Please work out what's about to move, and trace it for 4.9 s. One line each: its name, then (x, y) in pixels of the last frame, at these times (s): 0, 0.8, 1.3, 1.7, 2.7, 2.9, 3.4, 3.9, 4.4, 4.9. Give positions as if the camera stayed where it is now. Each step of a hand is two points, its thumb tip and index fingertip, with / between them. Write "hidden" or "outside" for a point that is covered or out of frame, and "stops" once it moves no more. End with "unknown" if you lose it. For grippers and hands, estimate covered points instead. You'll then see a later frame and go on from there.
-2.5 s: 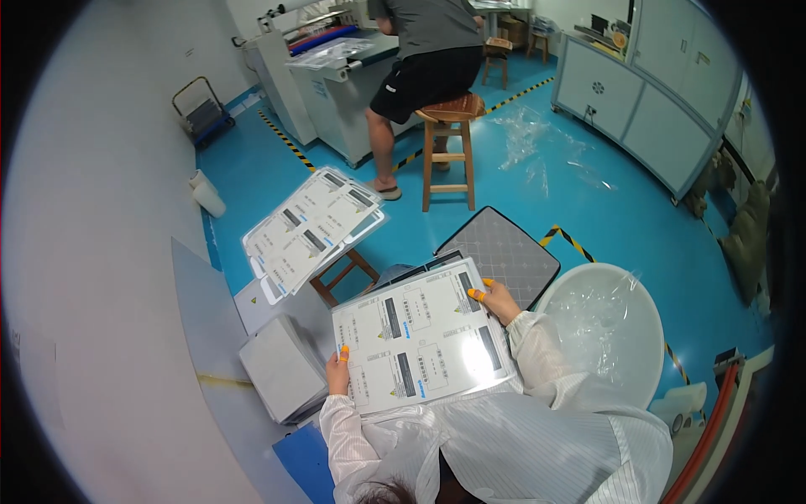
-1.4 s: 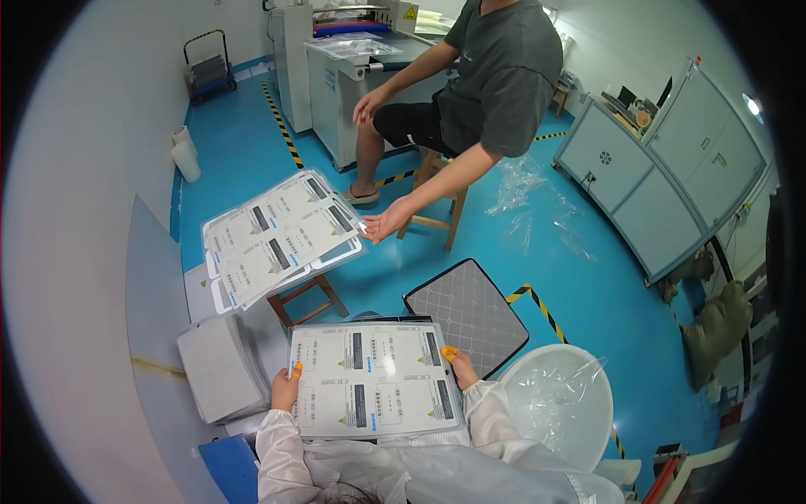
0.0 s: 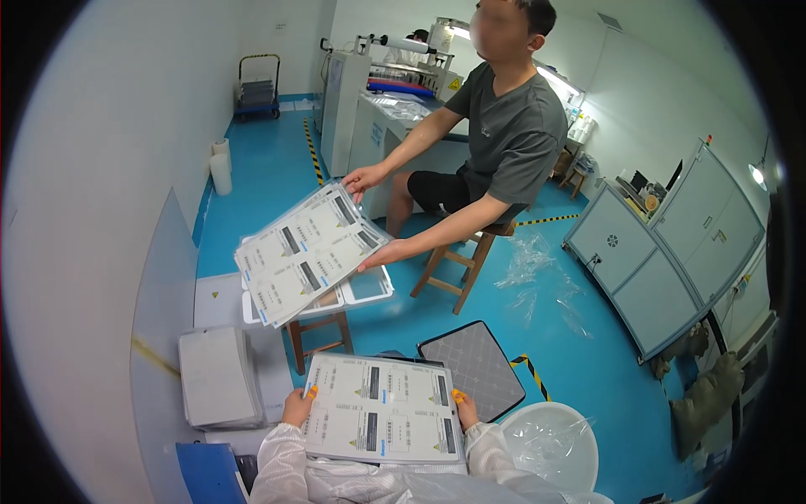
stack of printed label sheets: (382, 408) (358, 421) (349, 425) (349, 423) (348, 421) (343, 424) (342, 419) (337, 426) (340, 430) (332, 430)
left hand: (313, 391)/(301, 392) (296, 407)/(286, 406) (283, 409)/(278, 412) (282, 404)/(281, 410) (288, 401)/(286, 383) (311, 384)/(313, 366) (337, 374)/(333, 376) (333, 380)/(330, 379) (338, 385)/(336, 384) (332, 387)/(328, 387)
right hand: (456, 393)/(450, 393) (417, 407)/(410, 404) (407, 411)/(402, 404) (411, 410)/(406, 401) (392, 369)/(397, 354) (347, 374)/(348, 367) (350, 379)/(354, 377) (345, 388)/(349, 384) (350, 393)/(355, 389) (345, 393)/(348, 391)

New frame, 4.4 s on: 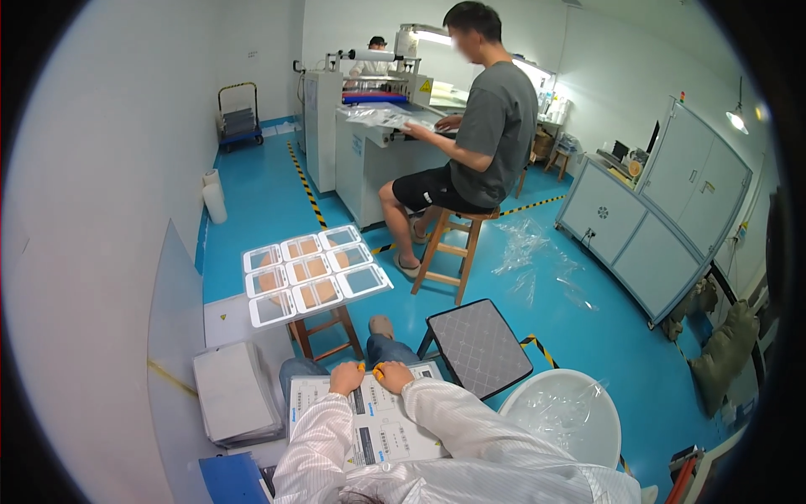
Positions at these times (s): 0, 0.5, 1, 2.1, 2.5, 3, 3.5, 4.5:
stack of printed label sheets: (369, 417) (361, 418) (357, 423) (354, 423) (356, 418) (369, 412) (361, 406) (356, 400)
stool with gray quilted seat: (479, 348) (479, 348) (479, 348) (479, 348) (479, 348) (479, 348) (479, 343) (457, 330)
left hand: (362, 368)/(359, 369) (355, 372)/(351, 374) (351, 376)/(348, 376) (349, 376)/(347, 377) (351, 374)/(348, 375) (345, 362)/(341, 365) (326, 351)/(323, 360) (317, 354)/(313, 359)
right hand: (375, 374)/(380, 371) (370, 376)/(372, 375) (366, 381)/(368, 379) (364, 380)/(366, 380) (365, 378)/(368, 376) (431, 337)/(444, 325) (448, 358)/(452, 333) (427, 356)/(417, 342)

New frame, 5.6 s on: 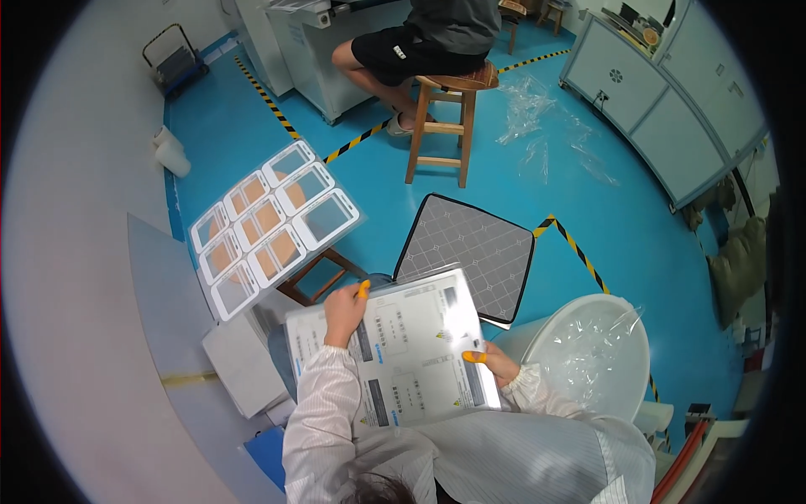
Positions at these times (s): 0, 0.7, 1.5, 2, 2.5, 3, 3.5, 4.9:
stack of printed label sheets: (393, 353) (479, 251) (464, 248) (474, 247) (478, 245) (464, 231) (434, 222) (410, 276)
stool with gray quilted seat: (466, 256) (466, 256) (442, 299) (449, 294) (450, 290) (446, 282) (421, 282) (394, 345)
left hand: (365, 287)/(361, 291) (378, 285)/(368, 267) (399, 255)/(391, 252) (397, 260)/(394, 255) (410, 258)/(410, 259) (407, 250)/(406, 244) (379, 271)/(378, 268) (350, 337)/(352, 333)
right hand: (468, 352)/(456, 343) (539, 272)/(533, 268) (525, 273)/(532, 276) (528, 273)/(532, 282) (540, 276)/(546, 281) (535, 260)/(544, 261) (497, 240)/(511, 244) (479, 285)/(490, 279)

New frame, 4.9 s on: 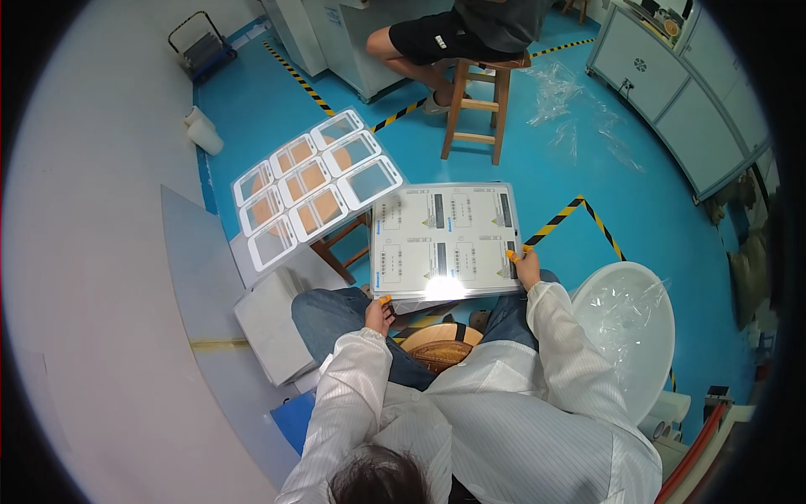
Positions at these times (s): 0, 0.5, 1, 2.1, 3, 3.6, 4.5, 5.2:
stack of printed label sheets: (445, 241) (444, 238) (442, 236) (441, 240) (474, 200) (493, 198) (522, 233) (508, 229)
stool with gray quilted seat: (428, 304) (429, 304) (431, 305) (414, 297) (451, 250) (461, 235) (451, 243) (451, 243)
left hand: (385, 297)/(388, 294) (375, 290)/(370, 283) (384, 295)/(377, 291) (388, 294)/(383, 286) (428, 242)/(420, 239) (441, 222)/(427, 219) (444, 218)/(435, 219) (417, 232)/(405, 228)
right hand: (509, 253)/(519, 249) (508, 250)/(519, 246) (504, 251)/(518, 250) (511, 257)/(523, 257) (544, 222)/(546, 223) (556, 231)/(554, 234) (552, 290)/(549, 289) (510, 298)/(532, 277)

